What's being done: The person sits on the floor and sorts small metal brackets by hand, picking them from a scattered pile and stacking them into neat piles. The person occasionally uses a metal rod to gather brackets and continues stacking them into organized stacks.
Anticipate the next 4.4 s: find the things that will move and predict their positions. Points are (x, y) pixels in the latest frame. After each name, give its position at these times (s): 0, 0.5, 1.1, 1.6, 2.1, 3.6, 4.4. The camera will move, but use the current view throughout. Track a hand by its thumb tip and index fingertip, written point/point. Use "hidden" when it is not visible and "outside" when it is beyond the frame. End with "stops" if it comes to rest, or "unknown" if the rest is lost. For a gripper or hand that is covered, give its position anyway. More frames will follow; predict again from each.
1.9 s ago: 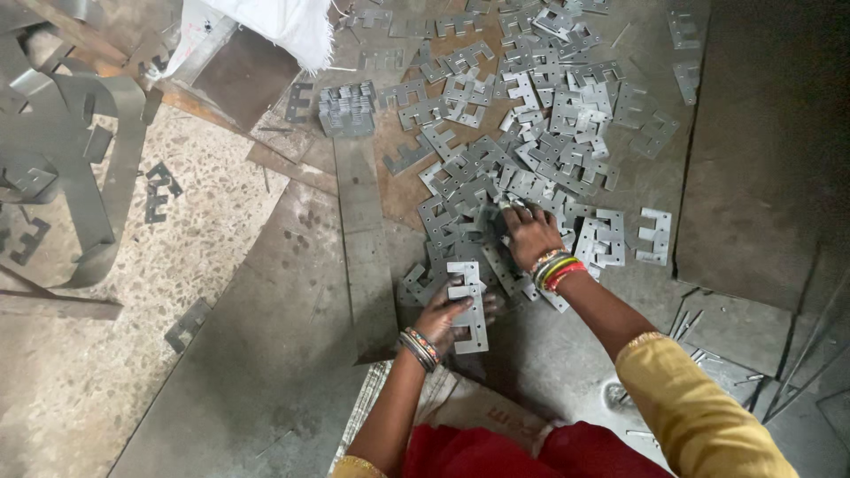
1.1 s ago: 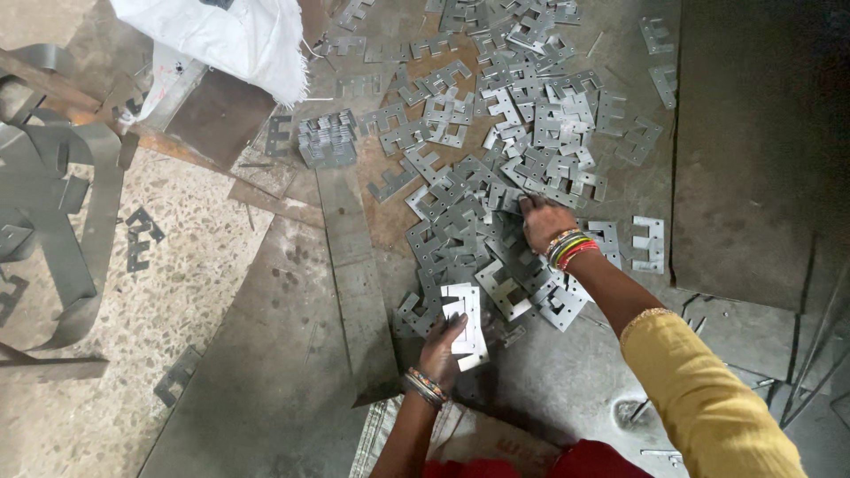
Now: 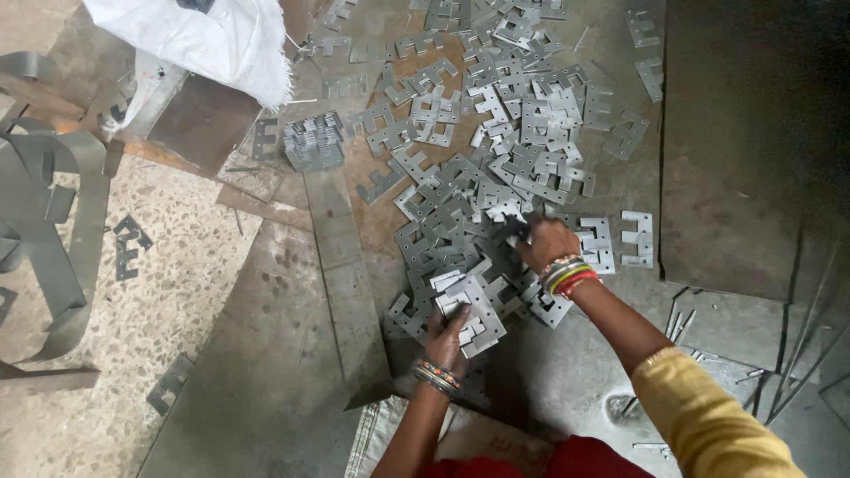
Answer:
stack of E-shaped metal brackets: (471, 312) (462, 313) (456, 321) (448, 330) (454, 321) (467, 351) (450, 363)
left hand: (465, 306)/(455, 290) (435, 291)/(467, 291) (428, 296)/(467, 302) (411, 305)/(453, 307) (418, 297)/(456, 293) (439, 314)/(474, 325) (419, 330)/(450, 333)
right hand: (518, 246)/(533, 232) (518, 272)/(511, 254) (519, 275)/(489, 251) (500, 306)/(499, 284) (491, 291)/(494, 266) (476, 302)/(495, 278) (479, 289)/(497, 241)

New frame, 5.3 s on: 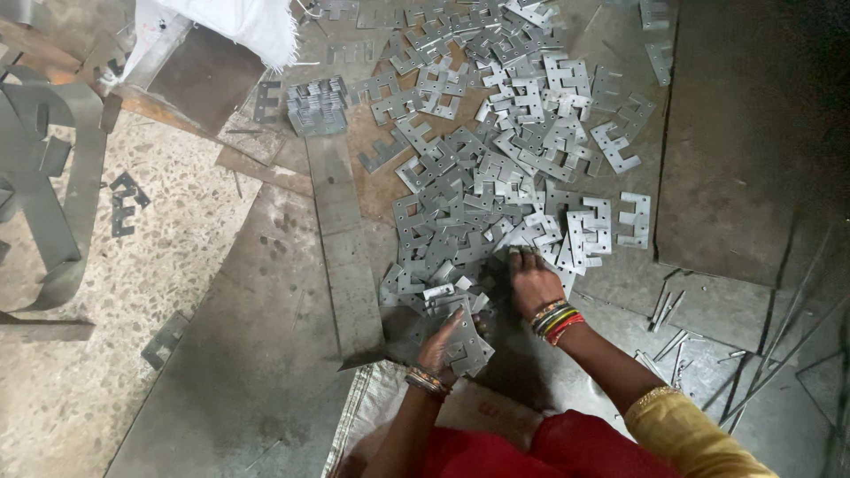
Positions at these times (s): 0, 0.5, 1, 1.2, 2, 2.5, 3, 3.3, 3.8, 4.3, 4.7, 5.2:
stack of E-shaped metal brackets: (465, 341) (469, 337) (462, 339) (460, 338) (486, 332) (500, 332) (499, 337) (501, 339) (504, 336) (499, 343) (498, 335) (494, 338)
E-shaped metal bracket: (598, 226) (598, 226) (598, 226) (598, 226) (612, 229) (615, 241) hidden hidden hidden hidden hidden hidden
E-shaped metal bracket: (579, 240) (579, 240) (579, 240) (579, 240) (579, 240) (601, 262) hidden hidden hidden hidden hidden hidden
left hand: (456, 317)/(466, 314) (457, 311)/(469, 310) (453, 307)/(462, 309) (448, 313)/(460, 313) (486, 307)/(494, 311) (497, 302)/(515, 310) (487, 304)/(509, 312) (489, 305)/(513, 315) (490, 302)/(514, 314) (482, 303)/(507, 315) (477, 307)/(494, 307) (467, 305)/(488, 308)
right hand: (519, 272)/(517, 245) (509, 280)/(499, 253) (493, 284)/(482, 262) (506, 274)/(496, 256) (604, 237)/(632, 220) (612, 247)/(617, 234) (588, 260)/(601, 256) (585, 254)/(615, 245) (590, 289)/(587, 273) (588, 297)/(571, 274) (567, 277)/(561, 255) (593, 215)/(581, 208)

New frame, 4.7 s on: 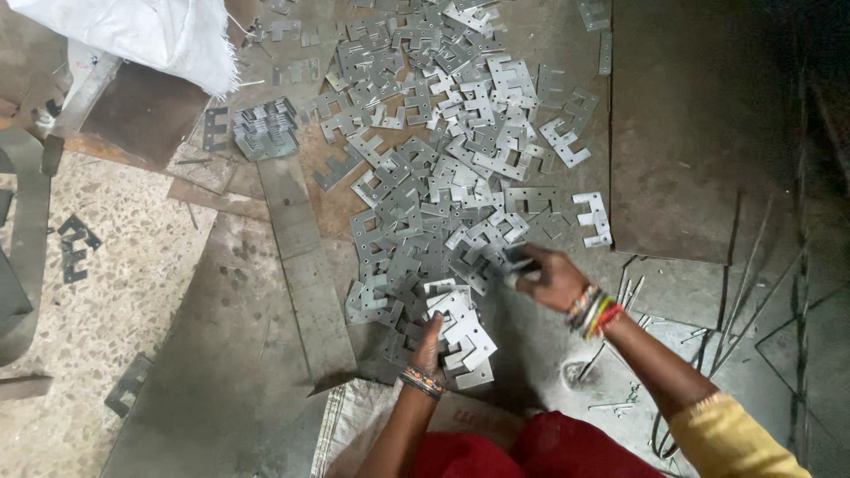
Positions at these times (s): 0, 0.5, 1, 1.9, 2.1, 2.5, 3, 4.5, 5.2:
E-shaped metal bracket: (592, 219) (592, 219) (589, 222) (559, 242) (553, 273) hidden hidden hidden hidden
left hand: (439, 313)/(457, 311) (429, 312)/(451, 312) (433, 307)/(456, 309) (433, 313)/(454, 314) (440, 317)/(454, 315) (447, 319)/(467, 322) (422, 320)/(442, 319) (426, 338)/(437, 331) (418, 320)/(434, 313)
right hand: (523, 276)/(515, 254) (542, 212)/(531, 206) (591, 230)/(602, 208) (558, 260)/(553, 229) (562, 277)/(558, 250) (520, 278)/(525, 250) (546, 254)/(555, 237) (485, 263)/(496, 239) (528, 307)/(541, 281)

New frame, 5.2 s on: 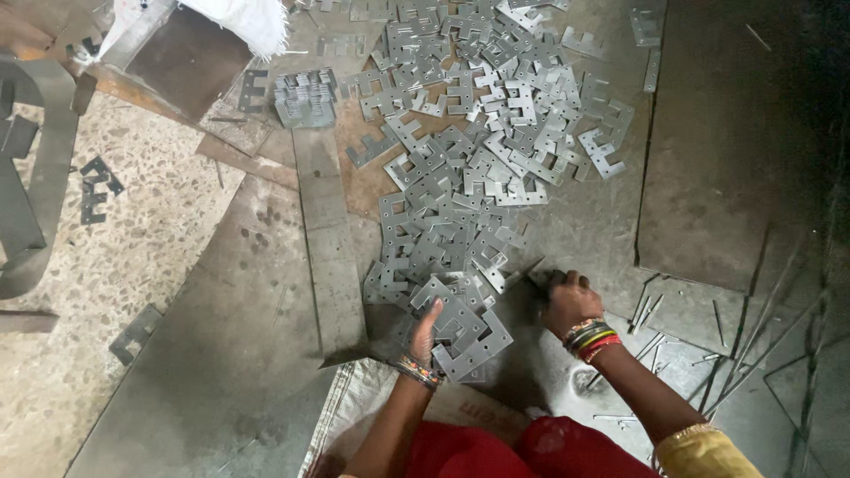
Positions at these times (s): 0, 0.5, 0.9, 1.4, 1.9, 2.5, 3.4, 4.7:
stack of E-shaped metal brackets: (465, 332) (478, 330) (480, 337) (483, 336) (492, 327) (537, 340) (559, 327) (550, 344)
left hand: (436, 301)/(451, 296) (449, 302)/(466, 302) (454, 303)/(470, 303) (453, 302)/(482, 304) (511, 320)/(502, 305) (530, 360)/(539, 311) (543, 299)/(539, 286) (548, 298)/(557, 293)
right hand: (545, 303)/(560, 279) (533, 306)/(532, 277) (536, 345)/(532, 332) (523, 308)/(511, 282) (524, 346)/(518, 300) (539, 357)/(552, 303) (555, 359)/(589, 303) (557, 381)/(576, 342)

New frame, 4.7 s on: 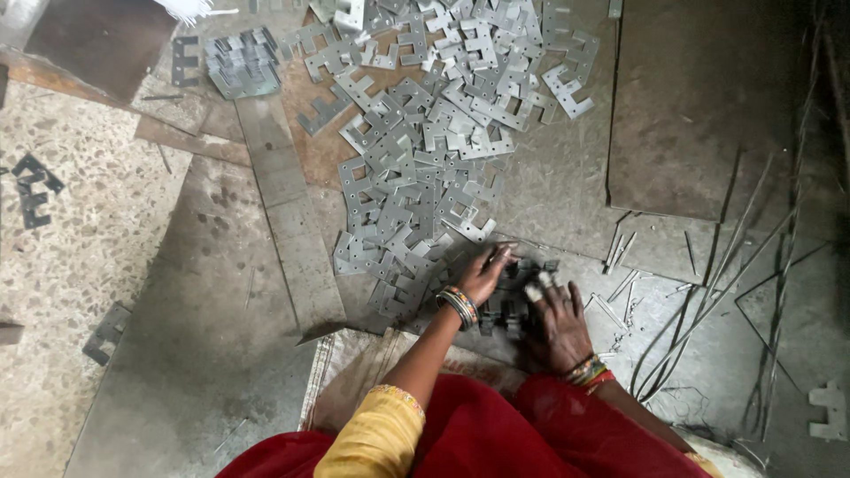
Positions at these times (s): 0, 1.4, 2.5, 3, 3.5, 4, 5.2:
stack of E-shaped metal brackets: (513, 297) (521, 313) (513, 307) (510, 307) (513, 312) (505, 314) (195, 119)
left hand: (507, 252)/(516, 246) (504, 293)/(503, 266) (500, 317)/(485, 292) (505, 312)/(482, 300) (490, 275)/(501, 255) (497, 312)/(489, 285) (328, 360)/(325, 361)
right hand: (523, 332)/(537, 292) (514, 339)/(547, 287) (524, 337)/(548, 285) (520, 336)/(545, 284) (504, 336)/(536, 288) (519, 324)/(515, 294) (216, 148)/(204, 94)

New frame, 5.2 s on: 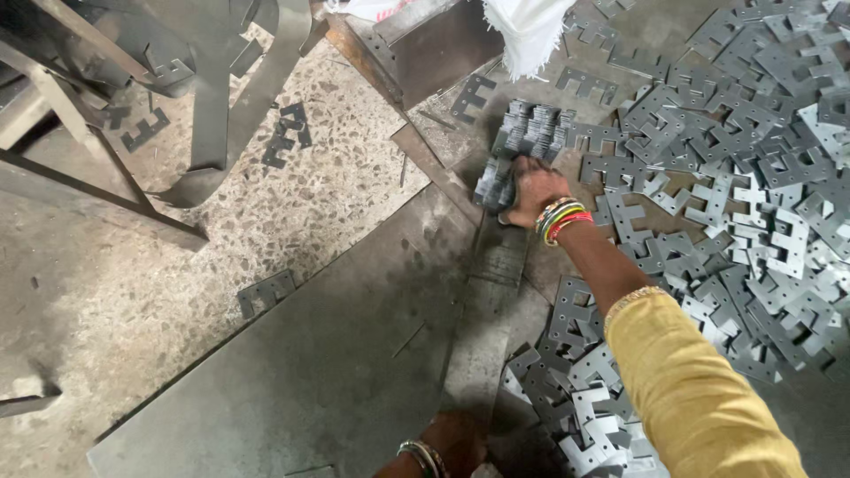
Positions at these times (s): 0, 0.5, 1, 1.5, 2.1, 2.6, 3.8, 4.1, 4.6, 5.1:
stack of E-shaped metal brackets: (502, 182) (514, 162) (521, 169) stops
small bunch of E-shaped metal brackets: hidden hidden hidden hidden hidden hidden (700, 428) (722, 436) (707, 425) (589, 442)
left hand: (469, 468)/(461, 461) (485, 199)/(473, 171) (495, 100)/(497, 97) (488, 159)/(473, 138) (512, 407)/(503, 382) (541, 465)/(538, 435) (723, 443)/(709, 404) (732, 459)/(740, 455) (708, 440)/(704, 404) (602, 449)/(599, 414)
right hand: (503, 216)/(524, 167) (513, 191)/(576, 122) (518, 191)/(575, 128) (550, 235)/(578, 171) (538, 419)/(532, 356) (656, 455)/(660, 410) outside outside outside outside/(706, 472)

